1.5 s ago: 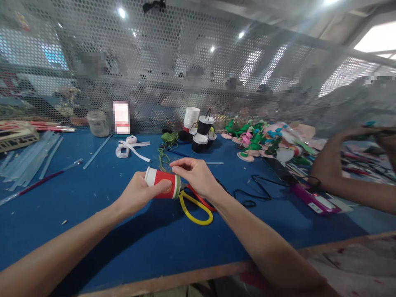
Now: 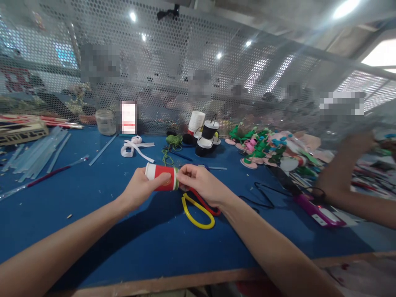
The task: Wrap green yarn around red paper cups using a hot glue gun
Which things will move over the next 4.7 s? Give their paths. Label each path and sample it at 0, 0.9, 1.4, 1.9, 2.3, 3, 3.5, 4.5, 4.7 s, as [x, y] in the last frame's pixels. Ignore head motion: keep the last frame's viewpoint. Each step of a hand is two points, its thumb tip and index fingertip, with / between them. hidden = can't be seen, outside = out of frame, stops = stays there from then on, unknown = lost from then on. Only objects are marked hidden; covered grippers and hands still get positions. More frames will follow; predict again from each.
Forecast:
red and white paper cup: [162, 177] [164, 182] [165, 185] [162, 182] [160, 181] [157, 178] [156, 182] stops
blue hot glue gun: hidden [202, 168] [202, 168] [200, 170] [211, 141] [199, 176] [193, 186] stops
left hand: [172, 175]/[167, 178] [173, 177]/[170, 181] [175, 180]/[171, 186] [169, 177]/[166, 183] [169, 175]/[165, 182] [165, 171]/[159, 178] [163, 176]/[159, 180] [163, 176]/[158, 182] [163, 177]/[157, 183]
right hand: [174, 175]/[179, 181] [186, 169]/[179, 172] [182, 171]/[169, 174] [201, 168]/[212, 169] [212, 152]/[213, 147] [192, 184]/[196, 194] [188, 194]/[192, 201] [190, 194]/[193, 203] [191, 195]/[200, 207]

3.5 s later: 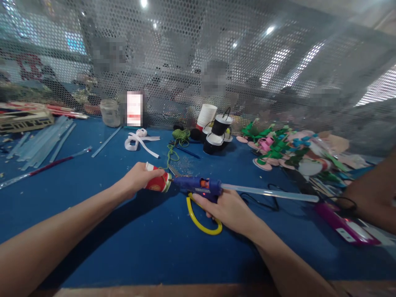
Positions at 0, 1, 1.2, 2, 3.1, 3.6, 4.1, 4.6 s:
blue hot glue gun: [199, 186] [197, 187] [198, 187] [197, 180] [198, 186] [198, 191] stops
right hand: [194, 195]/[197, 202] [195, 195]/[198, 204] [197, 196]/[206, 210] [195, 188]/[202, 202] [197, 195]/[199, 202] [197, 197]/[200, 209] stops

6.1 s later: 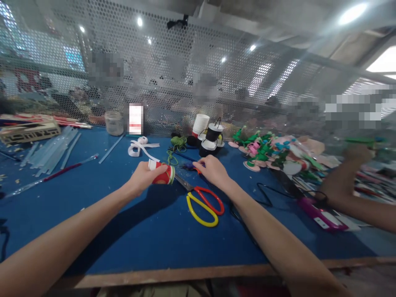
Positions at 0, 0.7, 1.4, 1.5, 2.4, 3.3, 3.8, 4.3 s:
red and white paper cup: [161, 173] [168, 176] [172, 181] [173, 180] [171, 180] [163, 181] [163, 183] [168, 180]
green yarn: [171, 158] [175, 161] [178, 164] [178, 164] [176, 164] stops
left hand: [169, 167]/[162, 173] [178, 176]/[167, 183] [182, 178]/[176, 183] [182, 179]/[174, 183] [180, 180]/[174, 186] [172, 170]/[168, 179] [169, 166]/[170, 177] [180, 176]/[176, 180]
right hand: [194, 163]/[196, 169] [179, 166]/[180, 169] [183, 165]/[182, 164] [183, 166]/[182, 165] [181, 170]/[179, 169] [174, 184]/[175, 189] [174, 189]/[180, 193] [183, 172]/[177, 173]

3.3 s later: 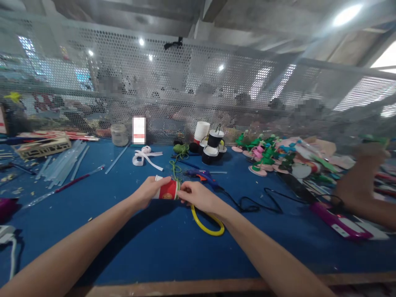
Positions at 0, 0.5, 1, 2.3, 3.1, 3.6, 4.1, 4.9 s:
blue hot glue gun: [203, 176] [203, 176] [203, 176] [212, 164] [199, 188] [198, 189] [198, 190] [198, 193]
left hand: [175, 178]/[171, 187] [172, 174]/[174, 186] [183, 184]/[179, 188] [175, 184]/[167, 193] [173, 184]/[162, 192] stops
right hand: [177, 192]/[179, 197] [178, 197]/[184, 201] [186, 180]/[180, 181] [205, 173]/[206, 176] [196, 197]/[208, 208] [197, 197]/[203, 207] [197, 197]/[204, 206] [197, 200]/[197, 205]

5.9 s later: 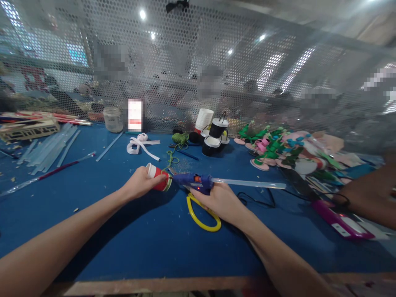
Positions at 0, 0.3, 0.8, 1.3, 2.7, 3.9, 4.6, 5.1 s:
right hand: [193, 189]/[202, 200] [192, 185]/[201, 196] [192, 185]/[199, 196] [193, 189]/[204, 201] [196, 194]/[194, 200] [190, 183]/[196, 195] [192, 186]/[203, 200] [192, 194]/[204, 206]

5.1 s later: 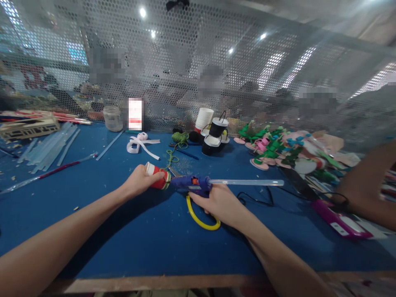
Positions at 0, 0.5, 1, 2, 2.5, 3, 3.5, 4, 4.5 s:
red and white paper cup: [158, 177] [156, 170] [159, 171] [169, 185] stops
green yarn: [171, 158] [171, 158] [171, 158] [171, 165] [179, 166] stops
blue hot glue gun: [192, 184] [212, 156] [201, 166] [222, 174] stops
left hand: [166, 174]/[153, 182] [164, 169]/[158, 177] [166, 174]/[159, 182] [178, 190]/[162, 197] [176, 180]/[171, 187] [178, 183]/[172, 190] [180, 187]/[170, 195] stops
right hand: [192, 193]/[204, 206] [207, 161]/[209, 169] [201, 164]/[204, 171] [172, 179]/[177, 182] [185, 166]/[189, 170] [185, 166]/[190, 171] [183, 168]/[188, 174] [181, 169]/[186, 175] [180, 170]/[186, 177]

